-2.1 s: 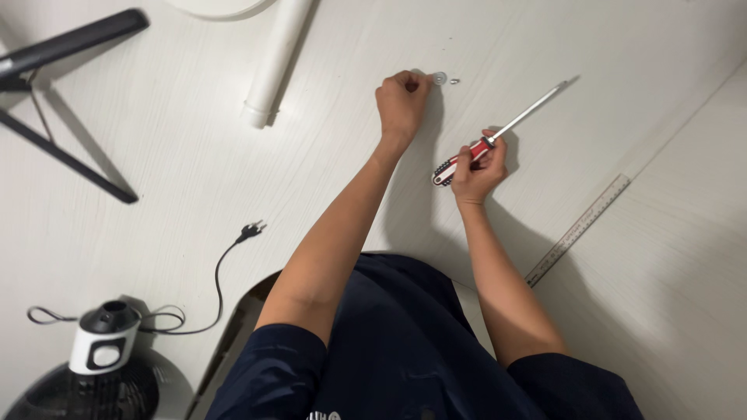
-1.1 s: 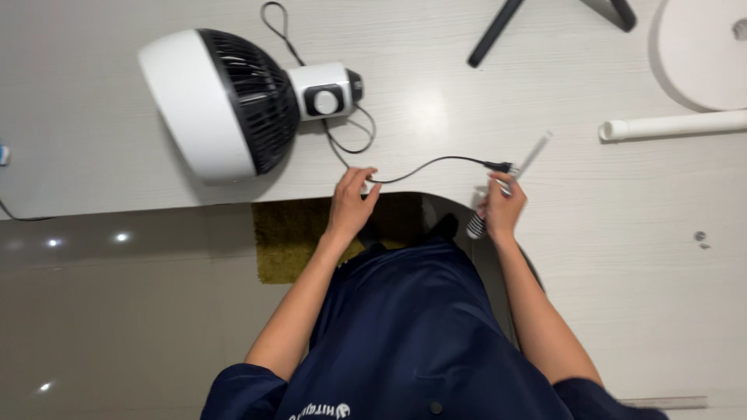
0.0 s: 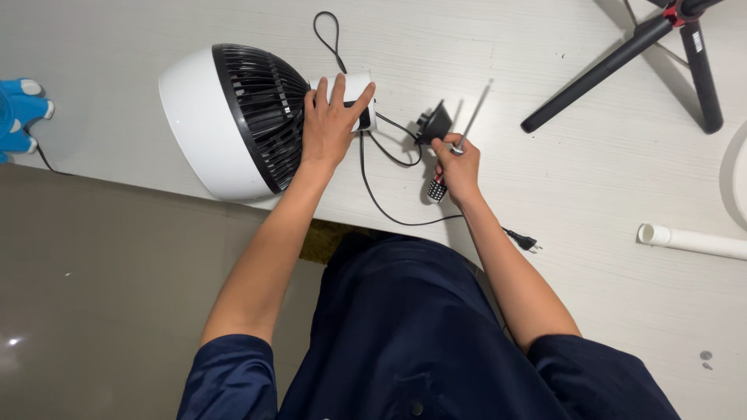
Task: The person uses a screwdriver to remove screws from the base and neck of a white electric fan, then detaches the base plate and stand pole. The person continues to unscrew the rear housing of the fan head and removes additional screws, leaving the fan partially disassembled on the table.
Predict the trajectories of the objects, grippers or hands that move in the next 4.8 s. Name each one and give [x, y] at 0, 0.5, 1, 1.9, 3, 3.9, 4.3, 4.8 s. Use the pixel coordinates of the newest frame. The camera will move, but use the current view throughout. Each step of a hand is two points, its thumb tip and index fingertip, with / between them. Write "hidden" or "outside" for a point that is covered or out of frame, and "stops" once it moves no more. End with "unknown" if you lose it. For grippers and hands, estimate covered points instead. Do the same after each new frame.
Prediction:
red and white handled screwdriver: [458, 147] [472, 179] [527, 159] [515, 154] [335, 68] [358, 133] [351, 150] [342, 118]
white and black fan head: [257, 120] [255, 114] [254, 101] [274, 50] [228, 56] [177, 50] [211, 56] [215, 51]
black plastic neck cap: [434, 124] [457, 149] [512, 128] [477, 109] stops
left hand: [344, 123]/[371, 87] [341, 126]/[371, 87] [344, 119]/[376, 82] [192, 106]/[190, 103] [214, 77]/[232, 94] [236, 89]/[216, 48] [256, 94]/[243, 59] [254, 96]/[242, 58]
right hand: [432, 141]/[436, 146] [448, 172]/[455, 173] [502, 147]/[506, 153] [488, 143]/[498, 139] [302, 55]/[331, 23] [367, 122]/[385, 94] [342, 149]/[359, 118] [318, 124]/[341, 95]

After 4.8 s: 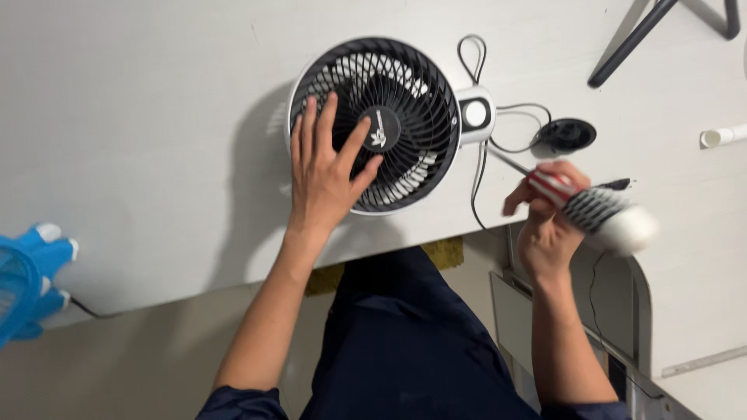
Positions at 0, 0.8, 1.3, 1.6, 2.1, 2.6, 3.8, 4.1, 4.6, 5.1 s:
red and white handled screwdriver: [566, 195] [578, 145] [536, 76] [514, 102] [560, 95] [568, 93] [549, 116] [552, 125] [557, 115] [544, 101]
white and black fan head: [376, 126] [388, 121] [389, 115] [395, 115] [397, 100] [402, 92] [400, 92] [396, 89] stops
left hand: [380, 159]/[369, 121] [463, 160]/[463, 120] [460, 169]/[466, 117] [461, 162]/[467, 117] [461, 159]/[473, 113] [462, 158]/[477, 116] [460, 153]/[475, 109] [458, 153]/[474, 109] [458, 156]/[471, 110] [455, 153]/[465, 106]
right hand: [542, 204]/[541, 167] [547, 154]/[535, 128] [497, 73]/[632, 32] [481, 89]/[574, 54] [554, 74]/[612, 21] [592, 65]/[630, 30] [589, 96]/[597, 50] [593, 121]/[605, 68] [618, 93]/[618, 56] [575, 75]/[588, 47]

